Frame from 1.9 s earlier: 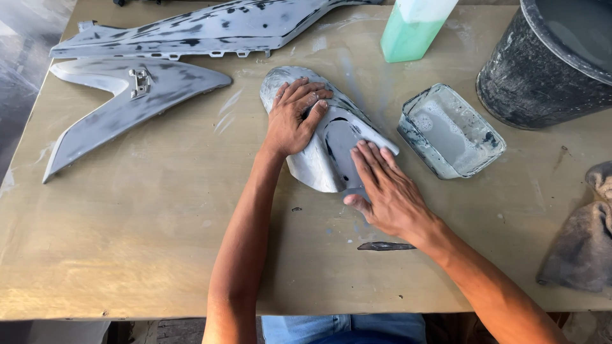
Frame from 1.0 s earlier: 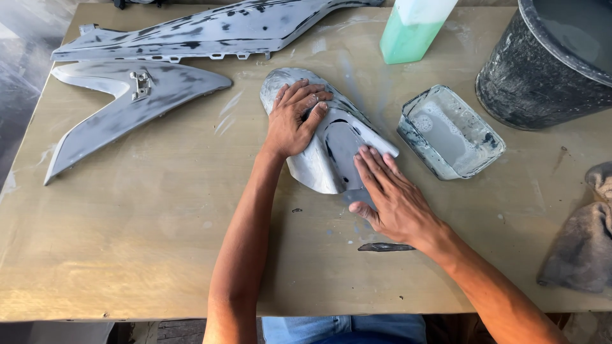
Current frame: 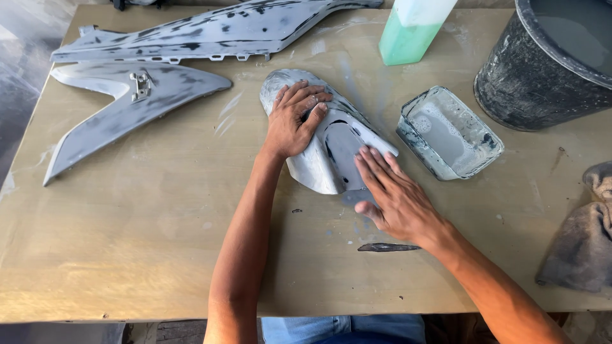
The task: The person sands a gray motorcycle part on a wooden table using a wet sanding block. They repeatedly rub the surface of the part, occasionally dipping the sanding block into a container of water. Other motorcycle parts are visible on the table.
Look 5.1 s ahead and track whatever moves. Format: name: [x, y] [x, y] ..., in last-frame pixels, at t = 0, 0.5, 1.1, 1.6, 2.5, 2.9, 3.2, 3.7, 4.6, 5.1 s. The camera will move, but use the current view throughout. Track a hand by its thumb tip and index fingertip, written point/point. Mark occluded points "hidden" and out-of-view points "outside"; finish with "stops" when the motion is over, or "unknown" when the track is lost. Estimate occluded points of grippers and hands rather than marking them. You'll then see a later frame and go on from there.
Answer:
right hand: [355, 212]/[356, 157] [346, 200]/[348, 149] [353, 211]/[356, 161] [351, 211]/[352, 158] [333, 184]/[333, 139] [355, 229]/[352, 176] [333, 191]/[330, 142] [351, 228]/[346, 175] [332, 184]/[329, 137] [348, 218]/[346, 166]

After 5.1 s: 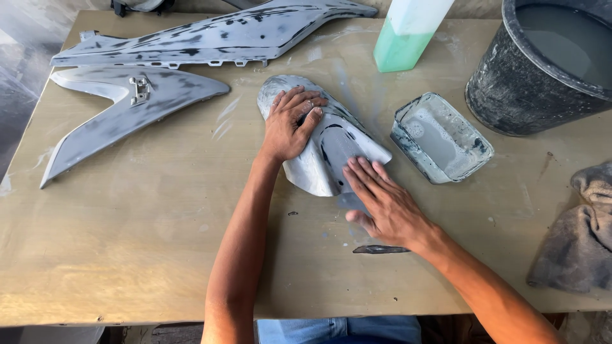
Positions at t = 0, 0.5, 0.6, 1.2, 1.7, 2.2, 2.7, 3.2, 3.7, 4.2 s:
right hand: [345, 219]/[342, 168] [348, 227]/[345, 175] [352, 233]/[349, 182] [350, 241]/[345, 193] [346, 237]/[347, 184] [341, 221]/[353, 172] [338, 219]/[353, 168] [338, 216]/[354, 165] [334, 209]/[349, 159] [331, 204]/[345, 154]

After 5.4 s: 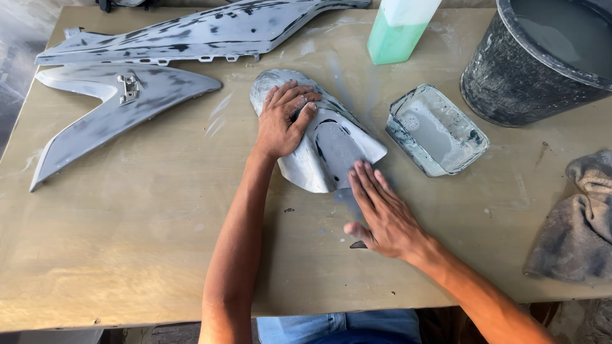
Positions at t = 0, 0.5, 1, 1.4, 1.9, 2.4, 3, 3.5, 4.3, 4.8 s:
small folded sandpaper piece: hidden hidden hidden hidden [361, 143] [369, 150] [374, 156] hidden hidden hidden
left hand: [315, 104]/[322, 98] [314, 104]/[321, 98] [313, 105]/[321, 98] [313, 105]/[321, 98] [313, 106]/[321, 98] [314, 106]/[320, 100] [320, 112]/[323, 100] [319, 111]/[325, 103] [323, 118]/[328, 114] [324, 119]/[333, 112]
right hand: [343, 231]/[349, 173] [340, 220]/[347, 164] [330, 204]/[332, 147] [330, 197]/[337, 146] [353, 187]/[355, 144] [354, 202]/[363, 152] [356, 211]/[368, 158] [346, 198]/[360, 145] [351, 200]/[363, 149] [348, 195]/[360, 145]

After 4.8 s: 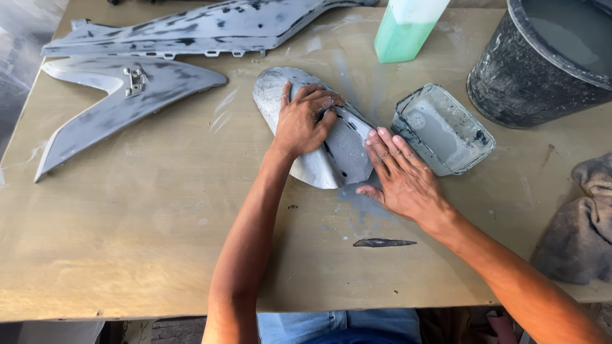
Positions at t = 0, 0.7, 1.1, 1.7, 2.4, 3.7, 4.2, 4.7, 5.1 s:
left hand: [331, 114]/[340, 108] [330, 112]/[339, 106] [331, 112]/[340, 106] [330, 113]/[338, 106] [344, 112]/[344, 107] stops
right hand: [354, 191]/[367, 141] [365, 199]/[375, 152] [369, 203]/[381, 154] [359, 195]/[370, 146] [361, 200]/[370, 154] [359, 205]/[368, 159] [349, 194]/[361, 146] [345, 185]/[356, 139] [343, 187]/[357, 139]

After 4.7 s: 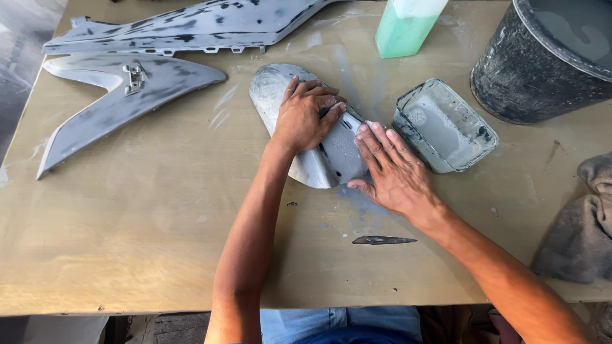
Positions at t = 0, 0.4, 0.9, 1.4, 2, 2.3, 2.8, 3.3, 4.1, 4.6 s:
small folded sandpaper piece: hidden hidden hidden hidden [385, 152] [372, 134] [374, 141] [380, 148] [372, 145] [373, 151]
left hand: [343, 107]/[342, 104] [343, 107]/[343, 103] [343, 108]/[342, 104] [340, 114]/[340, 104] [318, 136]/[333, 97] stops
right hand: [346, 183]/[357, 137] [344, 185]/[358, 137] [344, 188]/[358, 138] [350, 189]/[362, 141] [367, 204]/[377, 157] [353, 186]/[364, 139] [359, 190]/[367, 146] [366, 196]/[372, 153] [356, 196]/[364, 150] [349, 208]/[363, 157]

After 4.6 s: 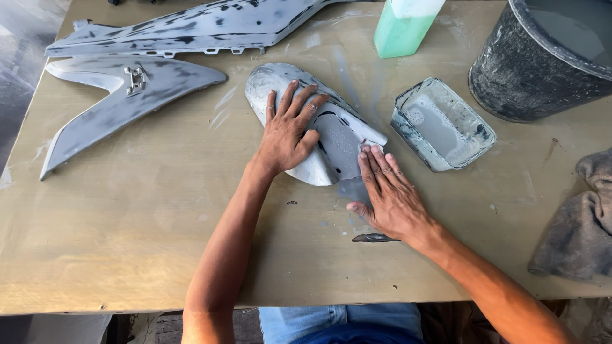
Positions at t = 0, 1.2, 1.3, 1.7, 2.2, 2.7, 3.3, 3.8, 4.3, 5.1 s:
gray curved motorcycle fender: [310, 123] [310, 123] [311, 123] [313, 123] [316, 122] [315, 120] [314, 111] stops
small folded sandpaper piece: [369, 149] [370, 133] [377, 139] [379, 146] [379, 155] [378, 146] [377, 164] [369, 165] [368, 163] [368, 153]
left hand: [311, 134]/[328, 95] [310, 135]/[324, 96] [312, 135]/[325, 91] [318, 130]/[323, 95] [327, 119]/[324, 92] [332, 114]/[327, 88] [335, 121]/[334, 90] stops
right hand: [346, 207]/[360, 155] [367, 168]/[364, 141] [381, 166]/[372, 148] [377, 150]/[382, 127] [374, 159]/[385, 140] [370, 150]/[382, 145] [372, 173]/[380, 152] [364, 171]/[379, 151] [364, 168]/[380, 151] [359, 157]/[378, 151]

